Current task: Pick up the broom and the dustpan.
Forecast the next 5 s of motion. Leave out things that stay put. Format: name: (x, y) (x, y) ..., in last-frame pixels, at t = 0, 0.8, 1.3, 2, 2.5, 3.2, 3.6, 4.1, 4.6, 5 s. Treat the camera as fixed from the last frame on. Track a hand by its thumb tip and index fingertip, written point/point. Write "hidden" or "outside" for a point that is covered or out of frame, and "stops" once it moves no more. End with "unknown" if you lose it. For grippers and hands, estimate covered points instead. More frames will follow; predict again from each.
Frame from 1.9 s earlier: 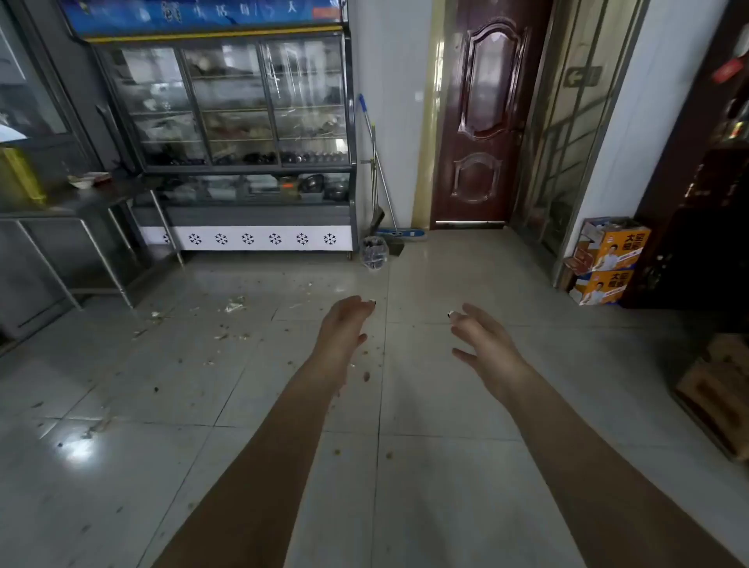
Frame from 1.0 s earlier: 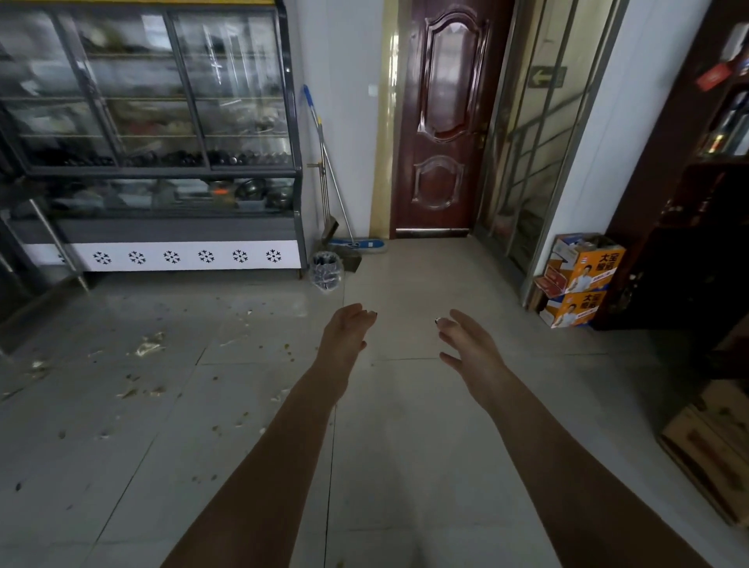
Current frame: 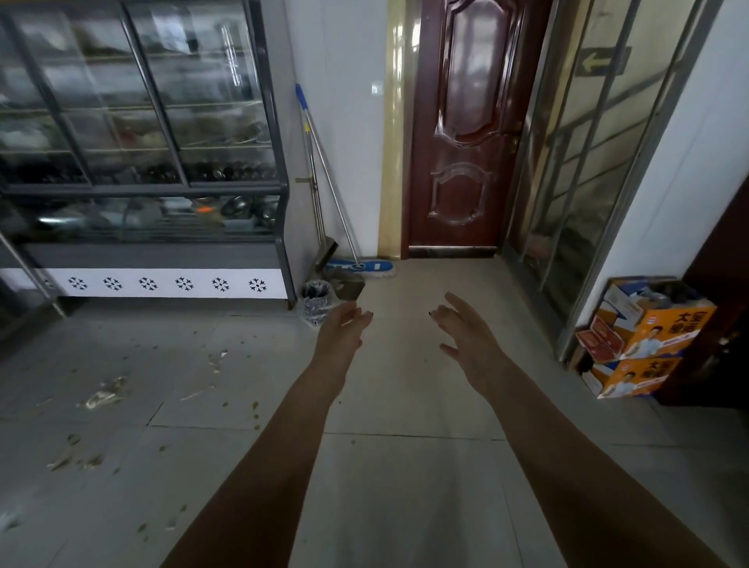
left hand: (368, 313)/(359, 303) (375, 209)/(370, 207) (391, 184)/(391, 182) (374, 163)/(372, 162) (353, 152)/(349, 153) (328, 157)/(323, 159) (313, 161)/(311, 163) (308, 174)/(304, 174) (310, 179)/(309, 179) (312, 179)/(310, 177)
right hand: (428, 311)/(440, 293) (409, 213)/(413, 209) (414, 186)/(416, 184) (393, 165)/(393, 166) (367, 151)/(367, 151) (333, 150)/(331, 152) (312, 149)/(309, 150) (305, 146)/(305, 147) (306, 150)/(309, 153) (308, 149)/(310, 153)

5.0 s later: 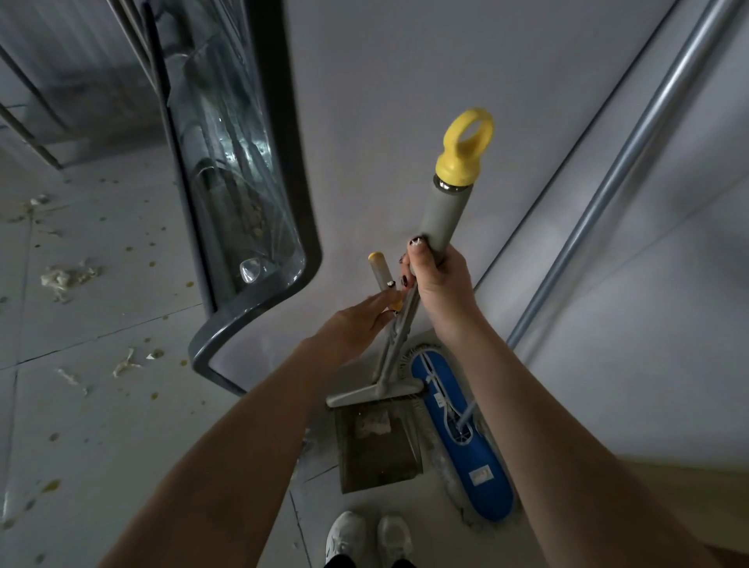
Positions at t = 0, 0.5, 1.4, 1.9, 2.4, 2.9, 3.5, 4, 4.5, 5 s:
gray broom with yellow hanging loop: (411, 308) (411, 311) (410, 311) (416, 327) (422, 364) (407, 332) (340, 311) (189, 402) outside outside
left hand: (392, 311)/(404, 289) (394, 317)/(403, 294) (390, 314)/(397, 306) unknown
right hand: (404, 237)/(403, 256) (408, 245)/(406, 267) (397, 228)/(404, 254) (405, 266)/(410, 284) (404, 305)/(406, 323) (400, 270)/(407, 301) (268, 320)/(294, 349) unknown

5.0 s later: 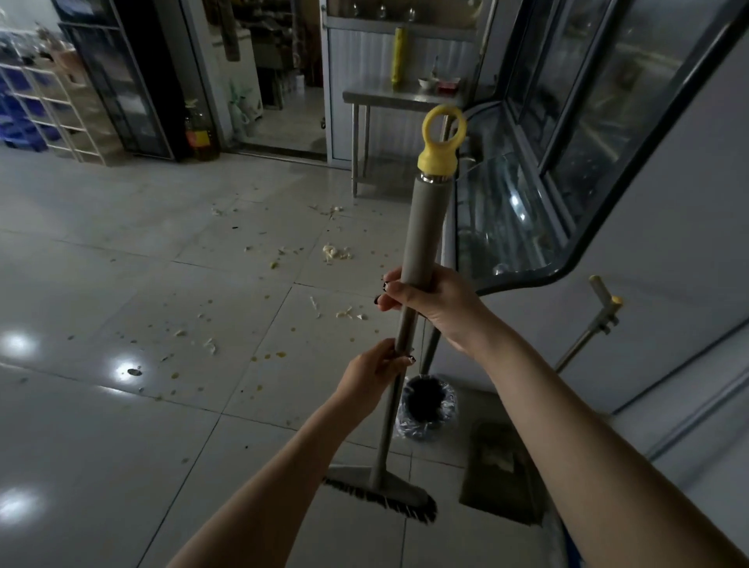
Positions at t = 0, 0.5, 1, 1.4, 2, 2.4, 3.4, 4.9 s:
gray broom with yellow hanging loop: (406, 334) (569, 340) (641, 334) (659, 317) (662, 323) (657, 333) (698, 333) (546, 381)
long-handled gray dustpan: (503, 474) (503, 474) (503, 474) (503, 474) (567, 372) (570, 370) (565, 358) (414, 531)
left hand: (407, 358)/(408, 357) (552, 358)/(556, 358) (628, 349)/(628, 352) (618, 330)/(625, 330) (598, 315)/(616, 301) (600, 319)/(604, 312) (625, 315)/(609, 308) (419, 368)/(403, 361)
right hand: (386, 285)/(384, 279) (581, 276)/(575, 302) (651, 277)/(642, 286) (666, 278)/(657, 291) (660, 290)/(655, 301) (656, 300)/(649, 311) (711, 283)/(704, 303) (534, 292)/(541, 319)

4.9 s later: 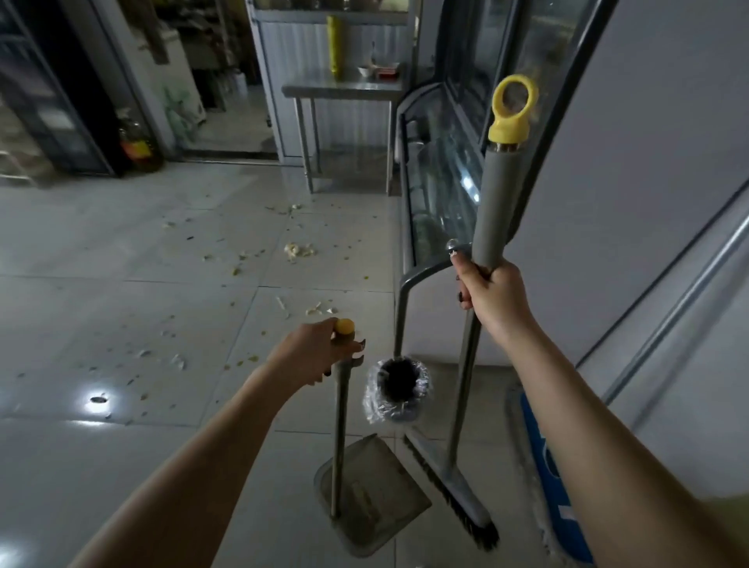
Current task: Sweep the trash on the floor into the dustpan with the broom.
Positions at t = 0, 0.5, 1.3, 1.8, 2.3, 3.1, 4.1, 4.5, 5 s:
gray broom with yellow hanging loop: (472, 334) (233, 402) (36, 301) outside outside outside outside outside outside
long-handled gray dustpan: (369, 494) (228, 546) (111, 485) (38, 456) outside outside outside outside outside
left hand: (361, 342)/(347, 338) (129, 424)/(124, 418) outside outside outside outside outside outside outside
right hand: (452, 253)/(461, 277) (202, 317)/(218, 340) (0, 254)/(18, 269) outside outside outside outside outside outside

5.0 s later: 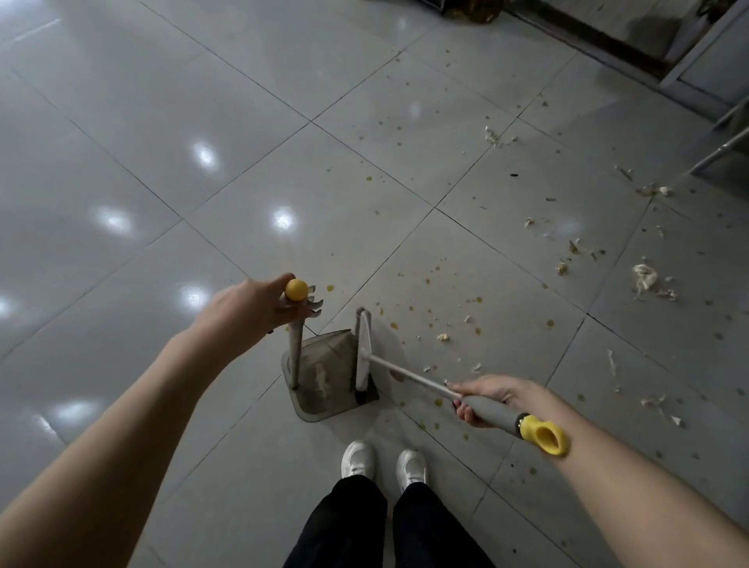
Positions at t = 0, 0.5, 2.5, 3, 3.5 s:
gray broom with yellow hanging loop: (435, 385) (448, 395) (679, 381) hidden hidden
long-handled gray dustpan: (328, 375) (354, 355) hidden hidden hidden
left hand: (308, 307)/(293, 291) (330, 308)/(317, 301) unknown
right hand: (443, 391)/(453, 404) (474, 417)/(474, 417) (706, 389)/(705, 390) unknown

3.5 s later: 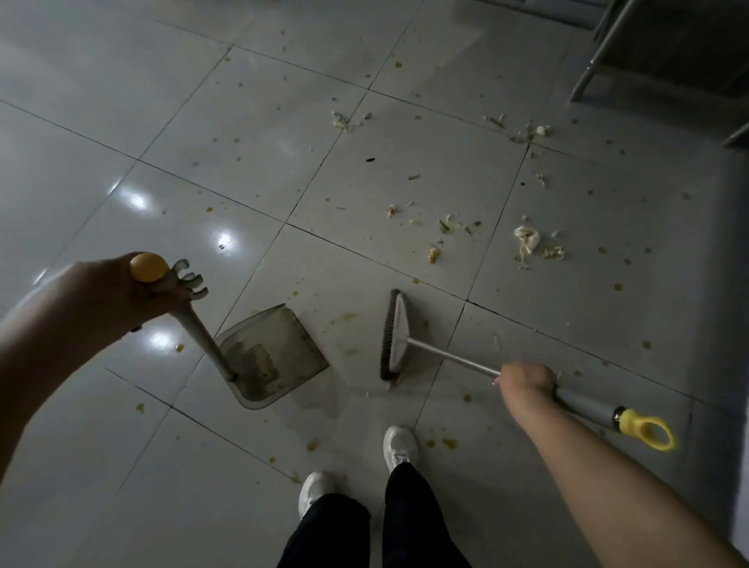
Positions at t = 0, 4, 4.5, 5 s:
gray broom with yellow hanging loop: hidden (373, 137) (343, 134) (393, 97)
long-handled gray dustpan: hidden (255, 177) (233, 108) (204, 14)

